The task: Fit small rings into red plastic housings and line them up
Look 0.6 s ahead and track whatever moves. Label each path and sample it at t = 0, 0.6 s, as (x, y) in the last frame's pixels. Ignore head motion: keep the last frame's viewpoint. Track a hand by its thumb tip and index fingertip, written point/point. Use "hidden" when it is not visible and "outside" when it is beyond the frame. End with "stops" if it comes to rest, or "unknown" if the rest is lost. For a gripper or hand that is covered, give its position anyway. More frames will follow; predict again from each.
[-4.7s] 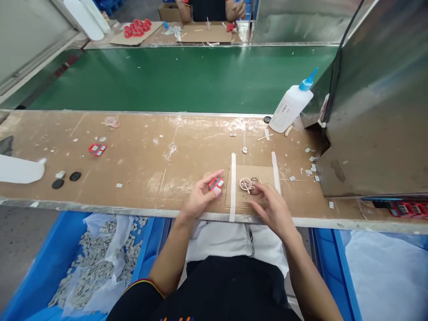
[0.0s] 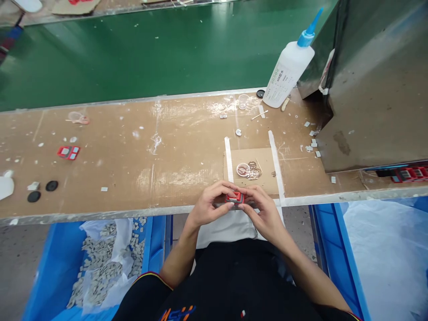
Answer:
left hand: (235, 205)/(236, 199) (236, 202)/(237, 191)

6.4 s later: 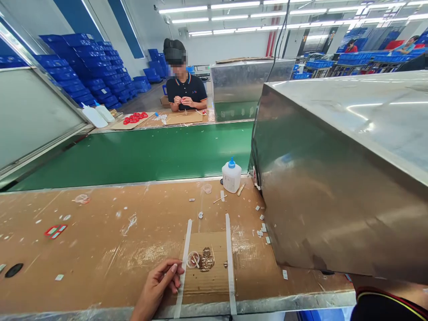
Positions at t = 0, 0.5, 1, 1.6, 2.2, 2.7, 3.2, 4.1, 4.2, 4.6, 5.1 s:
bunch of red plastic housings: hidden hidden hidden (162, 232) (158, 223) stops
red plastic housing: hidden hidden hidden hidden (139, 239) (135, 256) (166, 280) (174, 281) stops
thin wooden glue stick: hidden hidden hidden hidden hidden (204, 261) (201, 257) (184, 273) (184, 273) (201, 261) (212, 253)
left hand: (178, 265)/(183, 266) (177, 268)/(181, 268) (173, 283)/(179, 274) outside/(133, 314) (137, 253)/(144, 238) (137, 256)/(143, 248) (171, 288)/(175, 276) (177, 284)/(180, 273) (177, 284)/(180, 274) (176, 286)/(180, 272) (174, 287)/(179, 276)

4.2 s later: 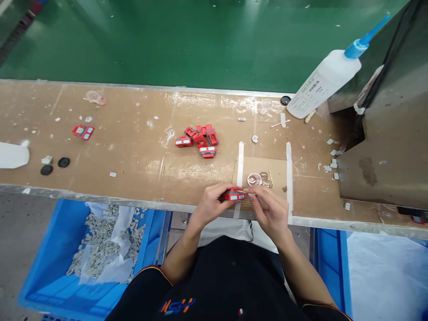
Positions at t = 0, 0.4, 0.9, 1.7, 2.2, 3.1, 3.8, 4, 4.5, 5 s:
red plastic housing: (235, 194) (233, 194) (232, 194) (231, 194) (230, 195) (237, 213) (236, 211) (237, 211) (250, 216) (249, 217)
thin wooden glue stick: (245, 190) (263, 183) (272, 178) (272, 178) (272, 178) (272, 178) (272, 178) (272, 178) hidden hidden
small grey plastic insert: (347, 206) (347, 206) hidden hidden (347, 206) (246, 213) hidden hidden hidden hidden
left hand: (239, 197)/(240, 190) (236, 198)/(238, 188) (237, 199)/(238, 191) (235, 201)/(236, 187) (237, 202)/(235, 187) (241, 222)/(243, 209) (241, 219)/(241, 209) (241, 220)/(242, 212) (243, 228)/(247, 231) (247, 234)/(248, 233)
right hand: (249, 193)/(242, 193) (269, 185)/(261, 185) (324, 172)/(315, 165) (358, 204)/(345, 196) (351, 216)/(346, 209) (250, 213)/(246, 216) (246, 220)/(239, 213) (246, 222)/(242, 207) (247, 234)/(246, 218) (250, 239)/(247, 221)

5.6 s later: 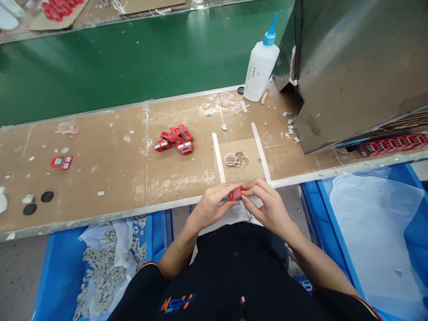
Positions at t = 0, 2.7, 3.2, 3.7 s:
red plastic housing: (235, 194) (355, 148) stops

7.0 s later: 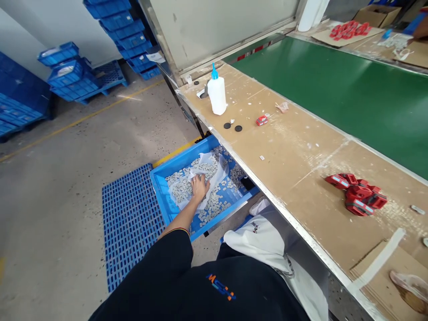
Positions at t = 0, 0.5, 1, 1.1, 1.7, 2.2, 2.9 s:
red plastic housing: (338, 181) (338, 181) (338, 181) (338, 181) (338, 181) (348, 185) (336, 240)
handful of small grey plastic pieces: (200, 182) (230, 183) (329, 188) outside outside outside outside

